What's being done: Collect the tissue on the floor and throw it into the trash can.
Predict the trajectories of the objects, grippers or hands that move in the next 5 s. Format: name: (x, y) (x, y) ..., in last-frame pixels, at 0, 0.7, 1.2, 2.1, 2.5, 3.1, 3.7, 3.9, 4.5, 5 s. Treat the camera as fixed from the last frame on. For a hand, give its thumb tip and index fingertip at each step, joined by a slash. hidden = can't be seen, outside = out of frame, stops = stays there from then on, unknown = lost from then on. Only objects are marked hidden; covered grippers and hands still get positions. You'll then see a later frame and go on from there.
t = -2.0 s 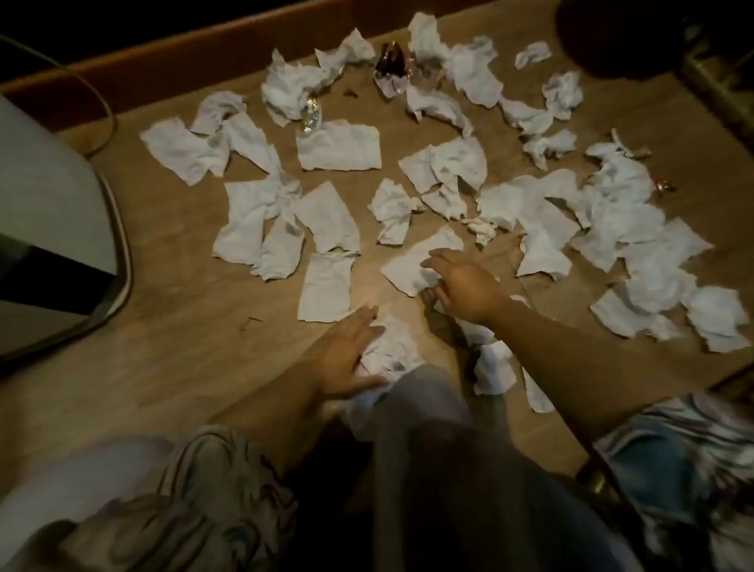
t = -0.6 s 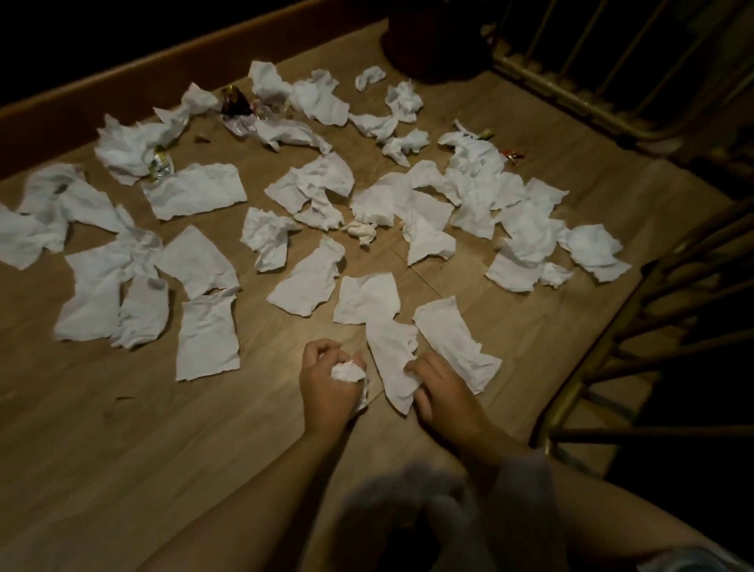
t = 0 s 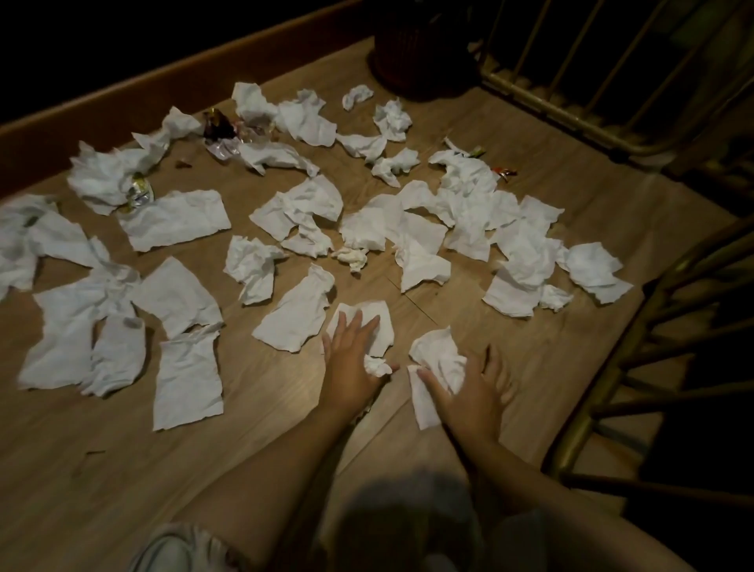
crumpled white tissue: (376, 367) (305, 277) outside outside outside outside outside outside hidden hidden
long white tissue: (425, 399) (396, 245) hidden outside outside outside outside outside hidden hidden
long white tissue: (439, 357) (378, 276) hidden outside outside outside outside outside hidden hidden
square white tissue: (365, 324) (298, 288) hidden outside outside outside outside outside hidden hidden
left hand: (400, 362)/(376, 316) (303, 217)/(293, 202) unknown
right hand: (423, 368)/(462, 351) (386, 219)/(367, 210) unknown

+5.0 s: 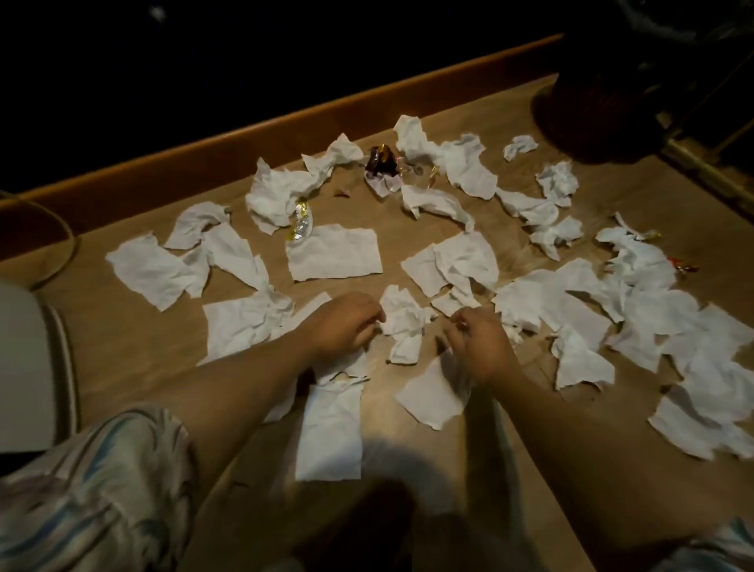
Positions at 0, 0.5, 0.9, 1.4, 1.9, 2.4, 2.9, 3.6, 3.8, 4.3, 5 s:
rectangular white tissue: (331, 429) (331, 429) (344, 382) (340, 378) (336, 373) hidden hidden (236, 338) (276, 272) (544, 27) (647, 19)
flat white tissue: (434, 393) (422, 393) (453, 337) (435, 346) (416, 354) hidden hidden (360, 296) (440, 235) (704, 84) (699, 61)
folded white tissue: (309, 314) (309, 314) (309, 314) (334, 322) (334, 373) hidden hidden (233, 340) (274, 274) (554, 21) (649, 17)
crumpled white tissue: (404, 322) (404, 322) (404, 322) (397, 325) (415, 355) hidden hidden (359, 296) (440, 235) (704, 84) (699, 61)
narrow white tissue: (282, 403) (282, 403) (282, 403) (282, 403) (282, 403) (283, 393) (229, 385) (244, 342) (285, 285) (555, 35) (650, 17)
large white tissue: (236, 327) (236, 327) (236, 327) (236, 327) (236, 327) (236, 327) (225, 351) (269, 346) (301, 307) (524, 108) (639, 31)
wrinkled white tissue: (273, 309) (273, 309) (273, 309) (273, 309) (273, 309) (273, 311) (250, 326) (328, 309) (416, 271) (688, 92) (698, 62)
left hand: (378, 324)/(382, 320) (354, 461)/(350, 438) (344, 372)/(358, 361) (382, 357)/(354, 315) (354, 358)/(345, 373) (293, 418)/(302, 372) (238, 389)/(235, 347) (246, 333)/(248, 333) (304, 255)/(301, 260) (579, 28)/outside outside/(629, 2)
right hand: (446, 323)/(450, 320) (411, 401)/(430, 345) (454, 344)/(442, 330) (385, 353)/(388, 321) (395, 348)/(403, 356) (284, 333)/(267, 301) (267, 339)/(251, 300) (348, 292)/(347, 306) (403, 228)/(425, 258) (702, 26)/(669, 86) (739, 12)/(721, 37)

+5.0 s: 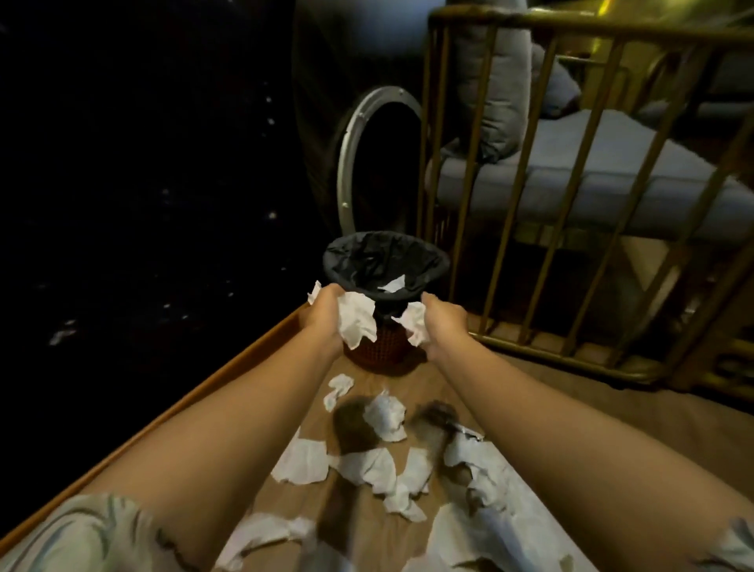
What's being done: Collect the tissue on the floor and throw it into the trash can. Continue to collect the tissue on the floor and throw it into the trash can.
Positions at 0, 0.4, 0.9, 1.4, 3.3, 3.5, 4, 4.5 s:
rectangular white tissue: (355, 317) (360, 267) (372, 279) hidden hidden hidden hidden hidden
flat white tissue: (413, 322) (395, 264) (377, 280) hidden hidden hidden hidden hidden
folded white tissue: (355, 317) (360, 267) (372, 279) hidden hidden hidden hidden hidden
crumpled white tissue: (413, 322) (395, 264) (377, 280) hidden hidden hidden hidden hidden
narrow white tissue: (355, 317) (360, 267) (372, 279) hidden hidden hidden hidden hidden
large white tissue: (357, 321) (362, 269) (372, 279) hidden hidden hidden hidden hidden
wrinkled white tissue: (413, 322) (395, 264) (377, 280) hidden hidden hidden hidden hidden
left hand: (347, 297)/(339, 302) (344, 233)/(337, 256) (356, 265)/(354, 261) (377, 431)/(384, 427) outside outside outside outside
right hand: (414, 293)/(416, 303) (415, 230)/(391, 252) (398, 273)/(393, 267) (411, 385)/(411, 389) outside outside/(428, 567) outside outside

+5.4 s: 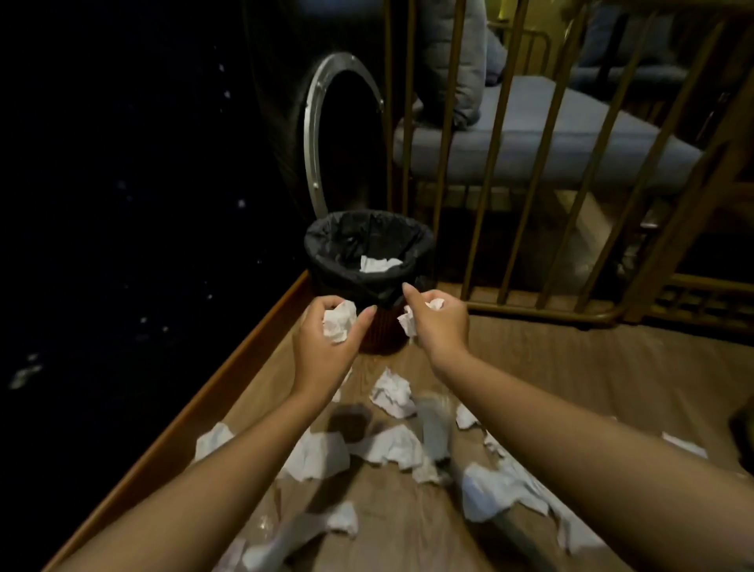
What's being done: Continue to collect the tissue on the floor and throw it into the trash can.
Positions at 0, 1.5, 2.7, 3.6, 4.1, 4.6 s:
creased white tissue: (339, 321) (379, 259) hidden hidden hidden hidden
small twisted tissue wad: (418, 314) (388, 258) hidden hidden hidden hidden
broad white tissue: (339, 321) (379, 259) hidden hidden hidden hidden
crumpled white tissue: (418, 314) (388, 258) hidden hidden hidden hidden
wrinkled white tissue: hidden hidden (566, 493) (568, 491) (557, 564) (486, 534)
large white tissue: hidden hidden (627, 503) (605, 485) (611, 533) (596, 531)
creased white tissue: (496, 487) (496, 487) (496, 487) (496, 487) (496, 487) (480, 490)
left hand: (370, 308)/(350, 307) (434, 290)/(424, 280) (599, 560)/(588, 522) (582, 501)/(577, 464) (597, 562)/(589, 548) (508, 536)/(500, 514)
right hand: (406, 287)/(407, 311) (479, 269)/(473, 271) (662, 570)/(654, 568) (614, 474)/(615, 467) (604, 549)/(603, 539) (575, 509)/(593, 522)

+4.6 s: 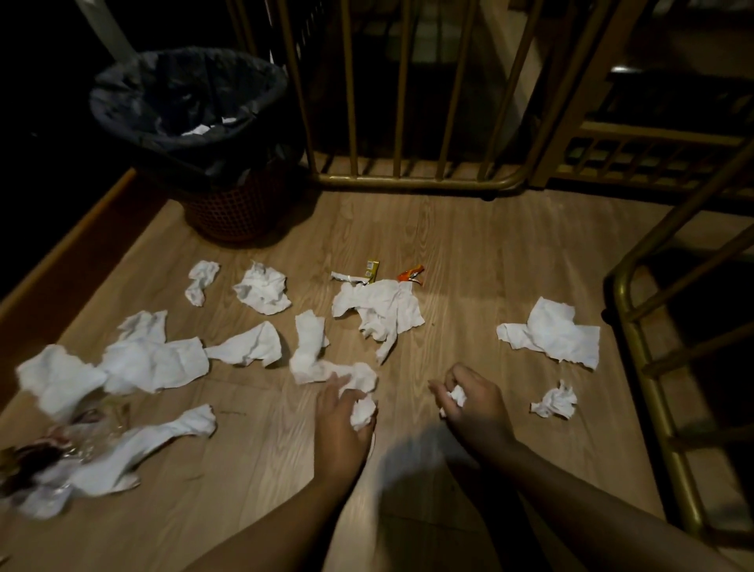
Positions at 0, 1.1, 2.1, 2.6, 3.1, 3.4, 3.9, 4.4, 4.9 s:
wrinkled white tissue: (363, 412) (177, 134) (172, 116) (172, 116) hidden hidden hidden hidden hidden
large white tissue: (454, 399) (272, 156) (206, 120) (206, 120) hidden hidden hidden hidden hidden
creased white tissue: (349, 377) (198, 154) (154, 110) (154, 110) hidden hidden hidden hidden hidden
small crumpled white tissue: (555, 402) (555, 402) (555, 402) (555, 402) (555, 402) hidden hidden hidden (485, 354)
folded white tissue: (556, 334) (556, 334) (556, 334) (556, 334) (556, 334) (556, 334) (556, 334) (547, 326) (485, 350)
small crumpled white tissue: (311, 369) (311, 369) (311, 369) (311, 369) (359, 375) (381, 378) (396, 378) (402, 369) (409, 359)
left hand: (372, 414)/(366, 396) (172, 92)/(165, 119) (118, 39)/(116, 73) (227, 185)/(221, 173) (391, 337)/(384, 326) (371, 385)/(374, 354) (379, 389)/(394, 380) (409, 338)/(389, 313) (414, 357)/(405, 364)
right hand: (433, 384)/(446, 393) (237, 90)/(245, 132) (210, 77)/(219, 68) (289, 178)/(291, 153) (475, 328)/(482, 301) (524, 396)/(527, 373) (526, 397)/(511, 384) (540, 317)/(569, 321) (485, 335)/(500, 351)

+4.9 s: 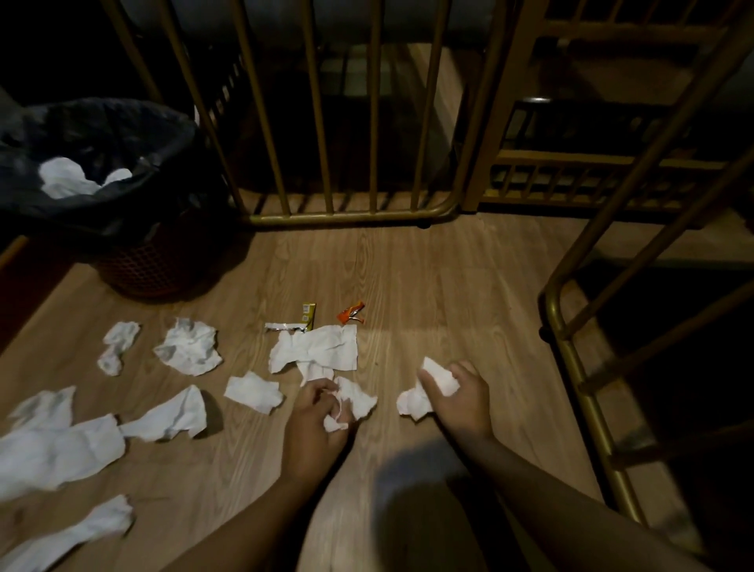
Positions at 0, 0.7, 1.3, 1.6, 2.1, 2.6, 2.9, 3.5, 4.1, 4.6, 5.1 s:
small crumpled white tissue: (424, 395) hidden hidden (359, 367) (316, 397) (152, 341) (81, 327) (120, 174) (114, 157) (118, 163) (118, 163)
folded white tissue: (426, 388) (361, 357) (336, 365) (357, 367) (314, 398) (150, 341) (81, 327) (121, 174) (115, 157) (118, 163) (118, 163)
rumpled white tissue: (316, 350) (311, 352) (315, 355) (358, 367) (315, 403) (151, 367) (76, 328) (115, 173) (110, 155) (103, 166) (103, 166)
small crumpled white tissue: (336, 420) (278, 401) (321, 405) (297, 441) (239, 397) (38, 305) outside (4, 172) (50, 165) (59, 180) (59, 180)
left hand: (352, 407)/(345, 415) (290, 407)/(285, 373) (323, 409)/(321, 385) (309, 427)/(301, 434) (229, 396)/(237, 358) (56, 289)/(54, 307) outside outside (35, 163)/outside (132, 290)/(130, 278) (274, 395)/(285, 378)
right hand: (424, 372)/(440, 389) (355, 355)/(347, 332) (322, 367)/(330, 359) (348, 364)/(356, 369) (309, 383)/(308, 396) (120, 323)/(127, 369) (61, 273)/(47, 306) (104, 154)/(102, 149) (115, 138)/(113, 120) (249, 233)/(241, 227) (355, 333)/(352, 333)

